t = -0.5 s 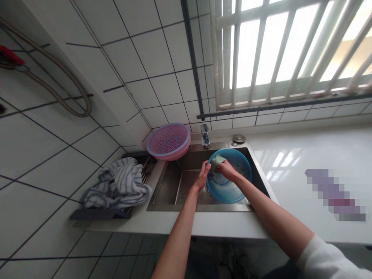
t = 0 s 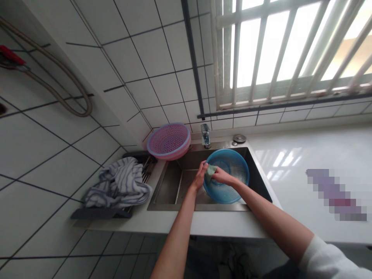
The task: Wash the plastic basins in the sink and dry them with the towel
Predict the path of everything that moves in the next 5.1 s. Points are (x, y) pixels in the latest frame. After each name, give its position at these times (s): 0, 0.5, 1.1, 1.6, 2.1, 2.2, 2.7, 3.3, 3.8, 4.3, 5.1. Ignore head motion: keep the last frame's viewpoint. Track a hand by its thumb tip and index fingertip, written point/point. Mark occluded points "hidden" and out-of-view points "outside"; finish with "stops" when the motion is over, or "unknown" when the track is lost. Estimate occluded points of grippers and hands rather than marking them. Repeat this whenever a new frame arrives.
green scouring cloth: (211, 171) (214, 168) (217, 162) (211, 169) (209, 173) (213, 167) (218, 162) (210, 174) (213, 166) stops
right hand: (211, 172)/(209, 173) (213, 170)/(212, 171) (216, 164)/(214, 164) (211, 174)/(209, 173) (210, 175)/(209, 175) (213, 169)/(212, 168) (217, 164)/(216, 164) (212, 174)/(211, 174) (214, 168)/(212, 168) unknown

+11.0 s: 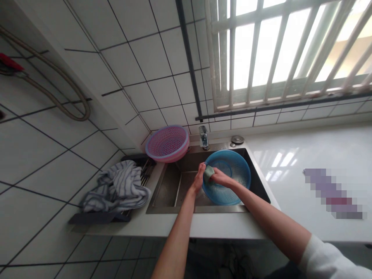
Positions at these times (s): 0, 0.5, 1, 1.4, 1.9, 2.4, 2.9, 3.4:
green scouring cloth: (209, 174) (210, 173) (213, 167) (213, 166) (214, 164) (212, 167) (207, 179) (207, 175)
right hand: (207, 175)/(208, 176) (208, 173)/(208, 173) (213, 167)/(212, 166) (213, 167)/(211, 166) (212, 165)/(212, 165) (210, 169)/(209, 169) (208, 178)/(205, 178) (208, 175)/(206, 174)

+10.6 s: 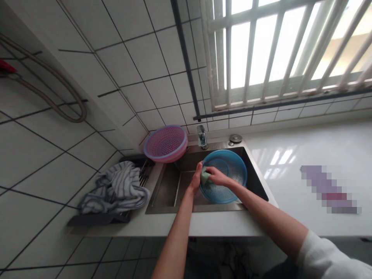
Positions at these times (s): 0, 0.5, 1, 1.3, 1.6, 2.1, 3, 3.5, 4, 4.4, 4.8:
green scouring cloth: (205, 176) (211, 167) (211, 168) (211, 169) (208, 175) (212, 165) (205, 174) (208, 170) (211, 166) (210, 166) (208, 169)
right hand: (208, 175)/(204, 174) (211, 167)/(208, 165) (211, 170)/(207, 168) (212, 171)/(207, 168) (211, 174)/(207, 172) (210, 165)/(208, 164) (207, 173)/(205, 172) (208, 170)/(206, 169) (209, 166)/(207, 165) (209, 167)/(207, 167) (208, 171)/(206, 170)

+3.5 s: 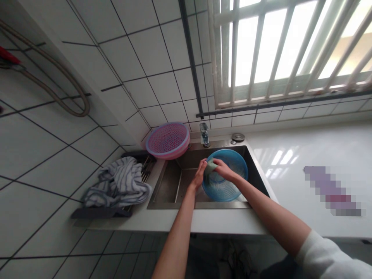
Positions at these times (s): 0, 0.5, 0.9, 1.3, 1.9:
green scouring cloth: (210, 167) (213, 163) (212, 164) (210, 167) (207, 175)
right hand: (209, 167)/(207, 167) (211, 164)/(209, 163) (210, 165)/(208, 165) (209, 168)/(207, 168) (207, 175)/(203, 174)

